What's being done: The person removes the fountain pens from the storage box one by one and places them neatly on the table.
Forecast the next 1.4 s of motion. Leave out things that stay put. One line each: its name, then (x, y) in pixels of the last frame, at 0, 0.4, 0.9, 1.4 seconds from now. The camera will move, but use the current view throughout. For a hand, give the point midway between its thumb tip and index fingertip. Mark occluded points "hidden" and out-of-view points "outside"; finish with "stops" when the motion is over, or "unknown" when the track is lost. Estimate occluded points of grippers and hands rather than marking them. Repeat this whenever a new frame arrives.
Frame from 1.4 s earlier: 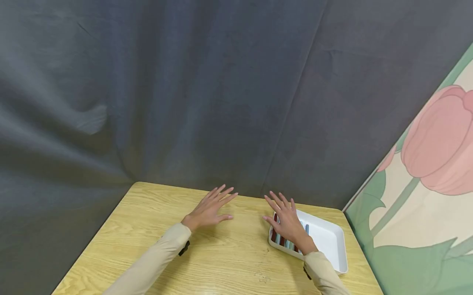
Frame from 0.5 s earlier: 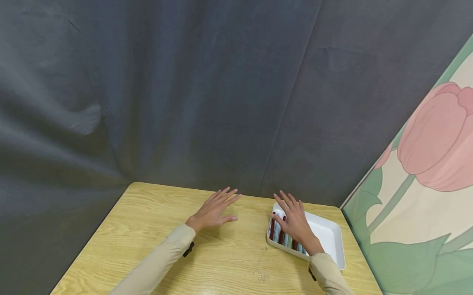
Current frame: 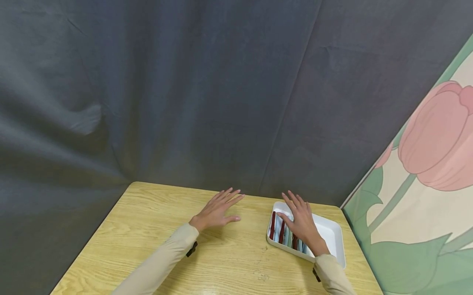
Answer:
left hand: (246, 207) (248, 208) (251, 209) (255, 211)
right hand: (286, 204) (292, 205) (301, 206) (308, 208)

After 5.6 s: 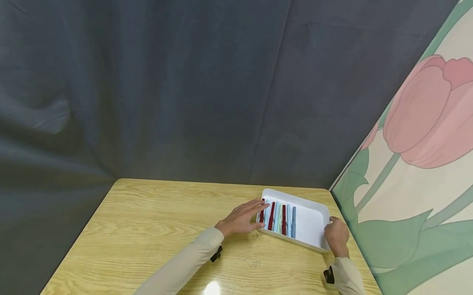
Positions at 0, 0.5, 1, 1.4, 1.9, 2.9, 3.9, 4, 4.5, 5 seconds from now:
white storage tray: (294, 220) (291, 220) (290, 220) (289, 220) (288, 221) (282, 221) (277, 221) stops
dark red fountain pen: (262, 213) (262, 213) (262, 213) (262, 213) (262, 213) (262, 213) (249, 219) (251, 219) (252, 218) (254, 210)
left hand: (272, 215) (271, 214) (272, 216) (273, 217) (273, 215) (262, 218) (254, 215) (254, 215) (258, 216) (261, 210)
right hand: (337, 222) (333, 222) (331, 222) (330, 222) (328, 222) (323, 221) (319, 220) stops

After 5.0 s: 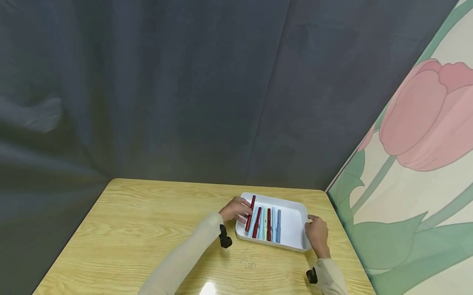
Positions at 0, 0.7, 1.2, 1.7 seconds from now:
dark red fountain pen: (251, 213) (243, 210) (234, 209) (224, 210)
left hand: (257, 211) (250, 207) (241, 207) (231, 208)

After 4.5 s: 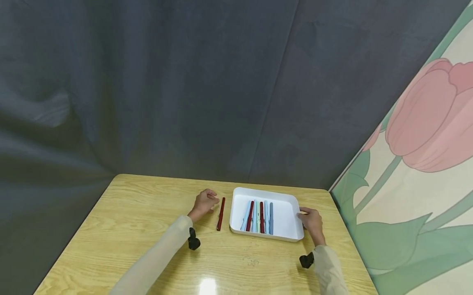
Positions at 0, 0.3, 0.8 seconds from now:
left hand: (223, 199) (225, 193) (232, 191)

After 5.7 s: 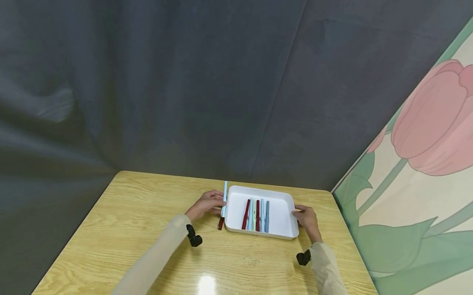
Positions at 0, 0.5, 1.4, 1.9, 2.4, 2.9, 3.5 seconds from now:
light blue fountain pen: (225, 199) (216, 208) stops
left hand: (230, 200) (222, 209) (220, 210) (219, 211) (218, 207) (221, 196) (227, 192)

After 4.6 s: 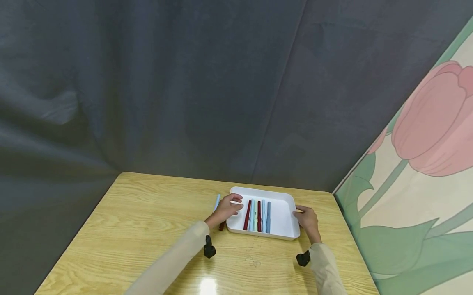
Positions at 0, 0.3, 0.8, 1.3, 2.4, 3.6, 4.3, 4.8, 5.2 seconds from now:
dark red fountain pen: (248, 215) (248, 215) (248, 215) (245, 214) (242, 213) (246, 205) (237, 201) (223, 199) (214, 202)
left hand: (248, 202) (252, 206) (254, 211) (253, 218) (248, 218) (252, 205) (243, 200) (229, 198) (220, 201)

